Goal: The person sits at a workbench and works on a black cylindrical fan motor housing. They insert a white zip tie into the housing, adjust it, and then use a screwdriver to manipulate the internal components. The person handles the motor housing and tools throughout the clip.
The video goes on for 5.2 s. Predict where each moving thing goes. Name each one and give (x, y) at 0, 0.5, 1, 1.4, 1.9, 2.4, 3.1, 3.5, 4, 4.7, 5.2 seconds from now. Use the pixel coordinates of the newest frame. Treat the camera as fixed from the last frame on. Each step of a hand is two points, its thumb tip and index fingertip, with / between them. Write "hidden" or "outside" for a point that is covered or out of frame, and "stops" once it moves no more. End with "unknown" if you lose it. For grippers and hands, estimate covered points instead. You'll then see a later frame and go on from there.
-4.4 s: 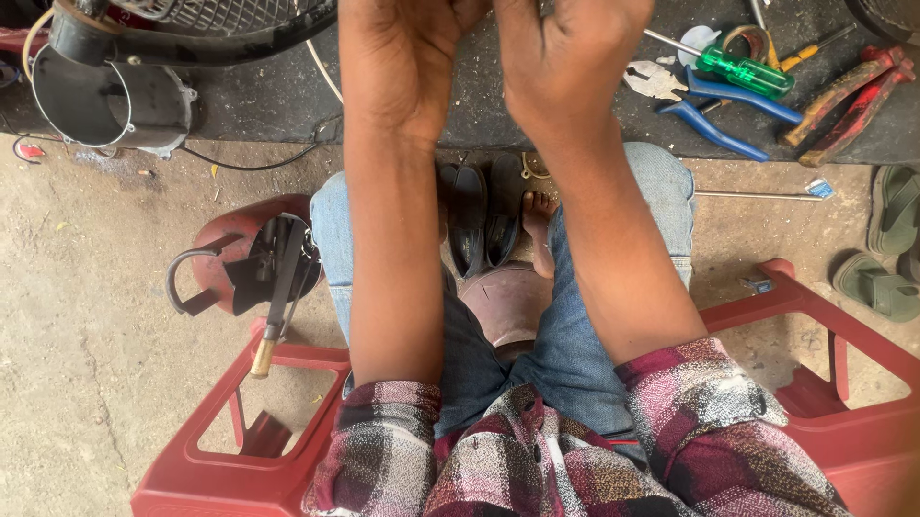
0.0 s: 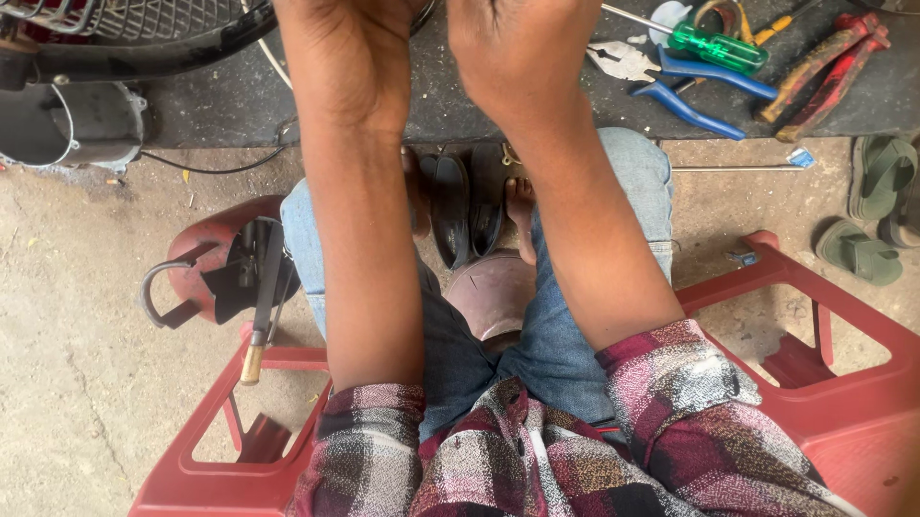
table fan with black-rimmed wire cage: hidden (138, 9) outside outside outside (78, 1) outside outside outside outside outside

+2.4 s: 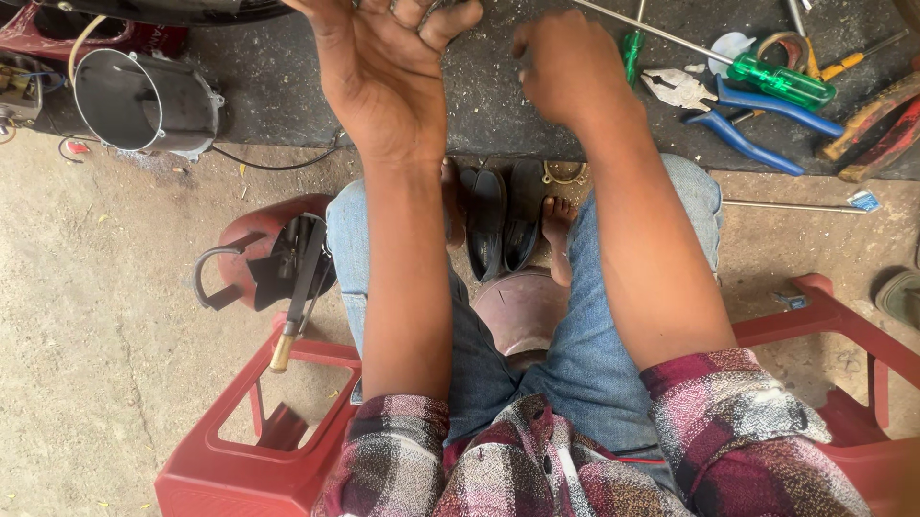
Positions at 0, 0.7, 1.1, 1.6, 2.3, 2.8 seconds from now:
table fan with black-rimmed wire cage: (187, 9) (196, 3) outside outside outside outside
left hand: (311, 11)/outside outside outside outside outside outside
right hand: (530, 76)/(520, 55) (503, 67)/(521, 40) (502, 66)/(520, 38) (505, 68)/(524, 44) (501, 65)/(518, 30) (501, 67)/(518, 33)

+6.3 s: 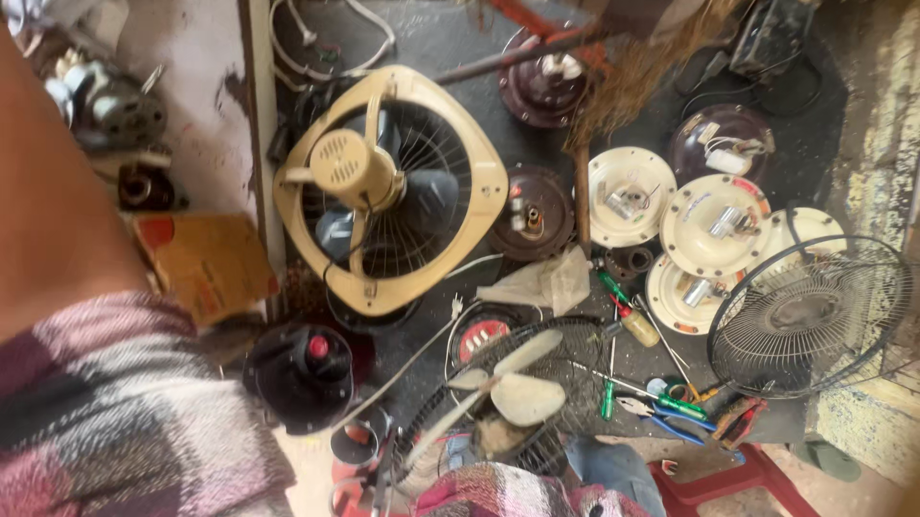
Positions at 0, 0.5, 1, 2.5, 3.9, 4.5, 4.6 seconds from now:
white zip tie: hidden hidden hidden hidden (650, 516) (703, 496) (692, 497)
white zip tie: hidden hidden hidden hidden (614, 509) (641, 418) (641, 418)
left hand: (307, 152)/(286, 147) (339, 268)/(314, 273) outside outside/(574, 516) (599, 514)/(603, 497) (590, 422)/(576, 399) (603, 451)/(596, 427)

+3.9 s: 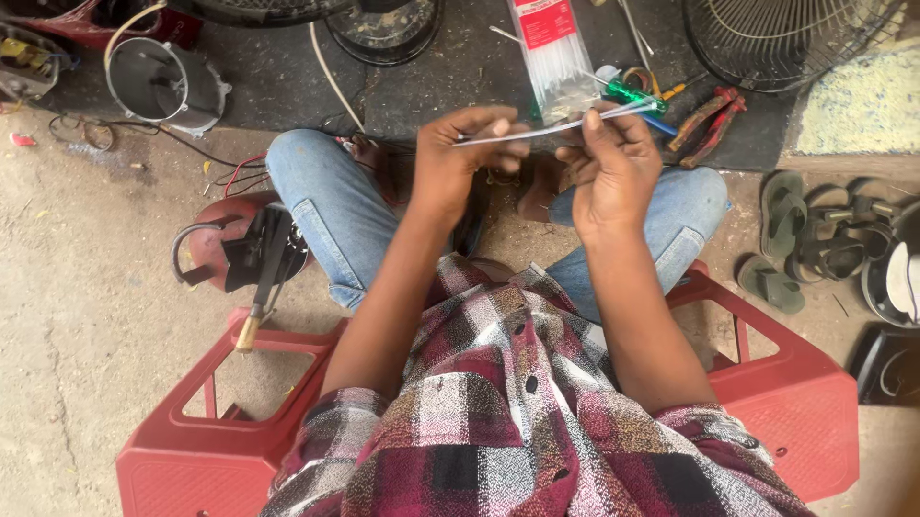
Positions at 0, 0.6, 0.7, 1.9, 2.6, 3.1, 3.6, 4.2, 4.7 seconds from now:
white zip tie: (575, 125) (655, 126) (639, 125) (450, 50) (456, 33) (459, 23) (454, 25) stops
white zip tie: (525, 134) (580, 14) stops
left hand: (501, 121)/(510, 110) (507, 49)/(493, 49) (519, 74)/(517, 78) (458, 70)/(454, 63) (439, 14)/(445, 24) (430, 5)/(442, 30) (397, 18)/(397, 14) (400, 33)/(393, 19) (401, 38)/(394, 24)
right hand: (595, 117)/(603, 106) (673, 132)/(686, 130) (658, 131)/(670, 128) (472, 95)/(471, 76) (463, 49)/(461, 42) (465, 34)/(463, 21) (460, 15)/(467, 41) (452, 42)/(450, 37) (453, 40)/(456, 50)

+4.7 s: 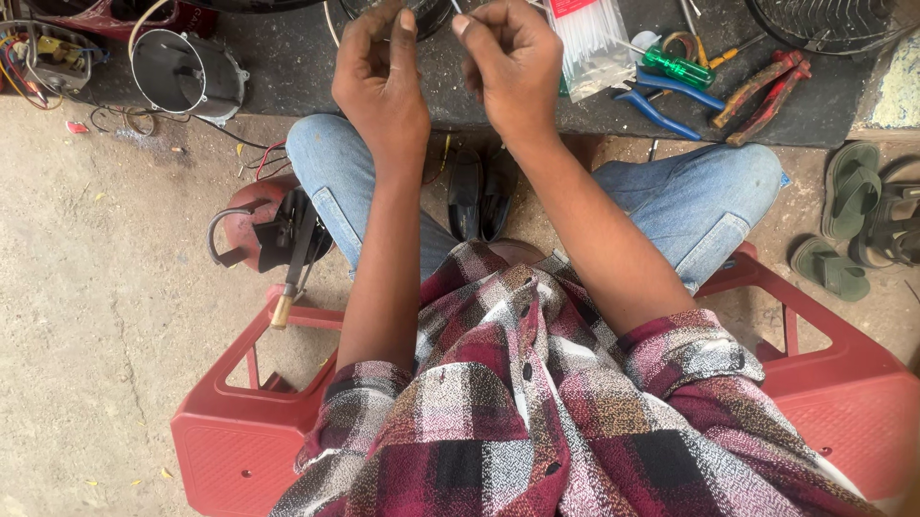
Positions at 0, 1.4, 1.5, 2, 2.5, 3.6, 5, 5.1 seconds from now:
table fan with black-rimmed wire cage: (280, 6) (280, 6) (280, 6) (280, 6) (280, 6) (280, 6) outside outside
white zip tie: (456, 7) hidden hidden (494, 17) (491, 54) (497, 45) outside outside
left hand: (406, 21)/(399, 6) (403, 17)/(400, 8) (403, 16)/(401, 9) outside unknown
right hand: (463, 20)/(467, 31) outside/(480, 17) outside/(477, 14) (507, 43)/(513, 37) (510, 87)/(513, 81) (505, 59)/(506, 50) (514, 46)/(510, 9) (511, 44)/(510, 9)

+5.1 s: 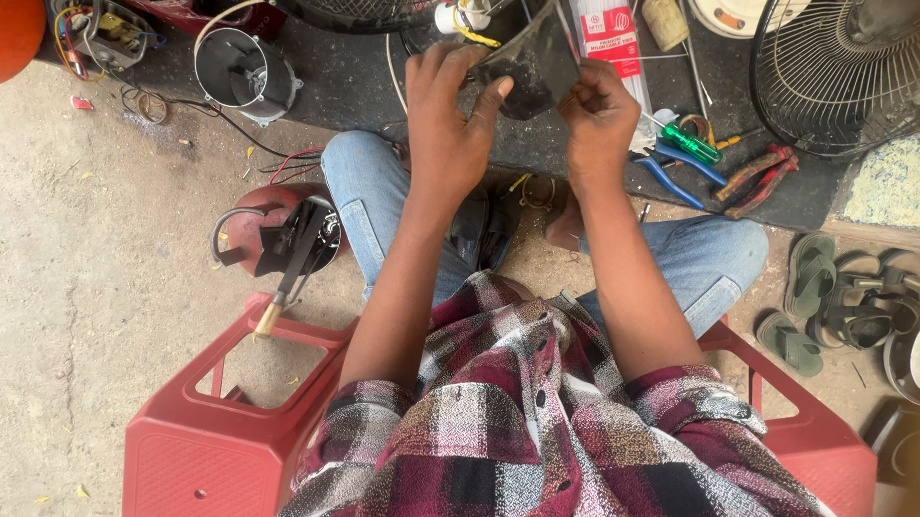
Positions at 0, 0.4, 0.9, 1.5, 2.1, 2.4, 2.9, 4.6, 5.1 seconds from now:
black fan motor housing cover: (529, 69) (526, 57) (532, 55) (530, 52) (524, 52) (528, 51) (523, 54) (511, 56) (501, 69)
table fan with black-rimmed wire cage: (359, 14) (361, 11) (356, 11) (347, 4) outside outside outside hidden hidden
left hand: (506, 85)/(485, 52) (483, 50)/(474, 41) (491, 7)/outside (482, 1)/outside outside/(488, 1) outside outside unknown
right hand: (564, 98)/(569, 69) (560, 86)/(570, 69) (558, 77)/(567, 58) (555, 79)/(568, 44) (561, 75)/(579, 58) (564, 73)/(583, 53) (558, 74)/(591, 34) (548, 77)/(571, 54) (539, 101)/(545, 85)

